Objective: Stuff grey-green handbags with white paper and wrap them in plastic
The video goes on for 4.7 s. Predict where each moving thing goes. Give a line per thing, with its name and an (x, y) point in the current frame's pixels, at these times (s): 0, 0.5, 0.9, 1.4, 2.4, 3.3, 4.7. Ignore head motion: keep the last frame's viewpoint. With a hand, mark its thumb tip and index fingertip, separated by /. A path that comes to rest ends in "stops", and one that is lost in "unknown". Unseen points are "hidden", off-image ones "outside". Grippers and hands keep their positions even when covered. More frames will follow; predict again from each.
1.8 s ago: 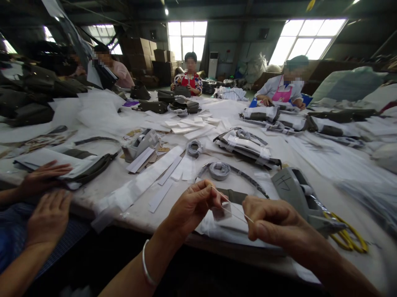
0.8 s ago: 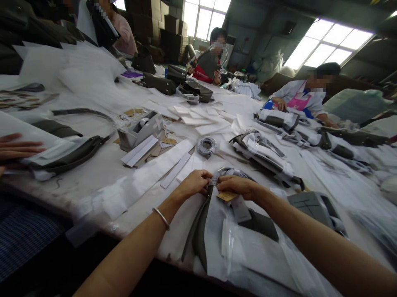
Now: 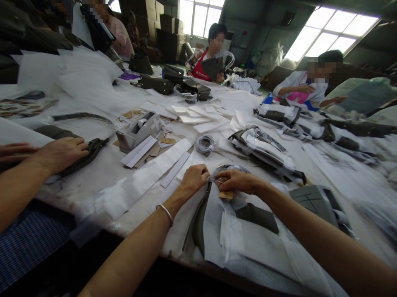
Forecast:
brown hang tag with string: (226, 194) (221, 180) (223, 178) (213, 177) (211, 177) (199, 163) hidden
paper-wrapped grey-green handbag: (245, 233) (245, 233) (245, 233) (245, 233) (245, 233) (245, 233) (244, 224)
left hand: (208, 175)/(209, 177) (208, 166)/(206, 170) (212, 166)/(210, 168) (209, 163)/(209, 165) (212, 173)/(216, 173) (195, 155)/(194, 159) (222, 188)/(216, 177)
right hand: (220, 190)/(214, 183) (226, 184)/(217, 175) (229, 181)/(228, 182) (206, 174)/(209, 176) (210, 182)/(211, 177) (208, 175)/(210, 171) (308, 283)/(283, 276)

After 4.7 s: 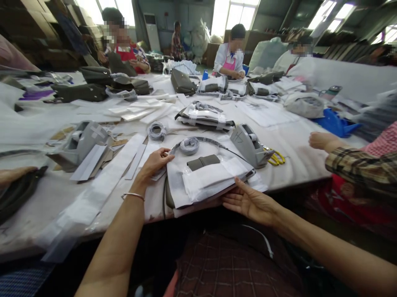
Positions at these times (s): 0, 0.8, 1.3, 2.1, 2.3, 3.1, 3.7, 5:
paper-wrapped grey-green handbag: (208, 175) (199, 167) (208, 154) (214, 77) (209, 110) (203, 100) hidden hidden
paper-wrapped grey-green handbag: (205, 118) (205, 118) (205, 118) (205, 118) (205, 118) (201, 113) (230, 109) (227, 106)
left hand: (175, 156)/(172, 152) (190, 167)/(195, 165) (156, 144)/(163, 141) (161, 141)/(165, 144) (163, 141)/(167, 145) (167, 147)/(170, 148) (170, 148)/(173, 151) (169, 151)/(172, 155)
right hand: (232, 178)/(227, 185) (217, 153)/(215, 161) (225, 142)/(229, 136) (223, 77)/(223, 78) (216, 106)/(215, 107) (188, 114)/(180, 110) (219, 124)/(210, 115) (184, 123)/(178, 116)

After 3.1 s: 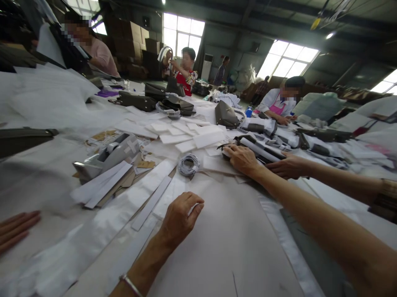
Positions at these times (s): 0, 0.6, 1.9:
paper-wrapped grey-green handbag: (251, 163) (294, 171) (293, 168)
left hand: (201, 204)/(204, 205) (204, 207)/(206, 210) (201, 208)/(202, 214)
right hand: (233, 158)/(224, 149) (267, 182)/(257, 165) (223, 165)/(217, 153)

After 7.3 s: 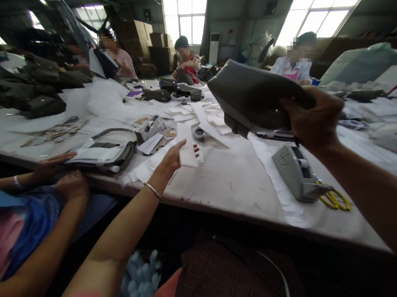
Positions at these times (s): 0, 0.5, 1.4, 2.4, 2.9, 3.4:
grey-green handbag with gold clasp: (257, 99) (224, 170) (221, 172) (222, 175) stops
left hand: (188, 138)/(194, 141) (194, 123)/(199, 135) (205, 188)/(210, 168) (215, 202)/(223, 187) (215, 202)/(223, 187) (219, 194)/(217, 181)
right hand: (281, 99)/(281, 98) (254, 184)/(246, 177) (235, 196)/(227, 172) (223, 178)/(219, 179) (225, 178)/(220, 180) (221, 182)/(216, 172)

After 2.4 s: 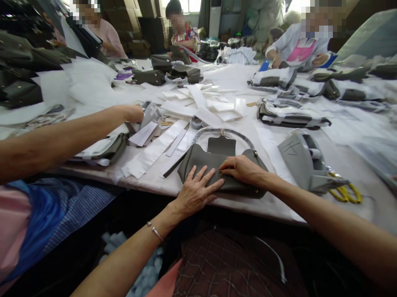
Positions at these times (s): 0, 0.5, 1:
left hand: (214, 196)/(223, 181) (214, 196)/(223, 181) (218, 189)/(217, 174)
right hand: (223, 171)/(219, 172) (225, 172)/(220, 174) (221, 175)/(216, 164)

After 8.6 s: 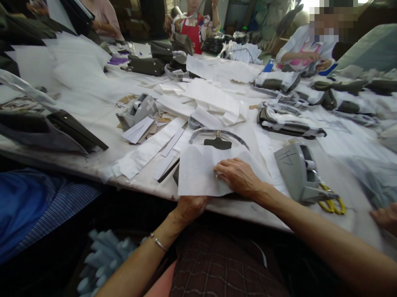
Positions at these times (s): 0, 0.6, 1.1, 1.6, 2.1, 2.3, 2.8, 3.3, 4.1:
white wrapping paper sheet: (211, 171) (214, 171) (217, 171) (217, 173) (216, 171) (216, 172) (217, 171) (215, 174) (220, 175)
left hand: (208, 194)/(214, 188) (210, 200)/(213, 197) (219, 173)/(218, 172) (217, 180)/(215, 178) (218, 180)/(217, 171) (217, 178)/(215, 163) (216, 168)/(215, 165) (215, 158)/(210, 158) (214, 154)/(208, 156)
right hand: (219, 175)/(217, 175) (219, 179)/(215, 178) (222, 176)/(221, 175) (220, 177)/(217, 176) (221, 172)/(220, 175) (219, 162)/(219, 163) (220, 162)/(219, 161) (224, 158)/(224, 162) (225, 149)/(227, 152)

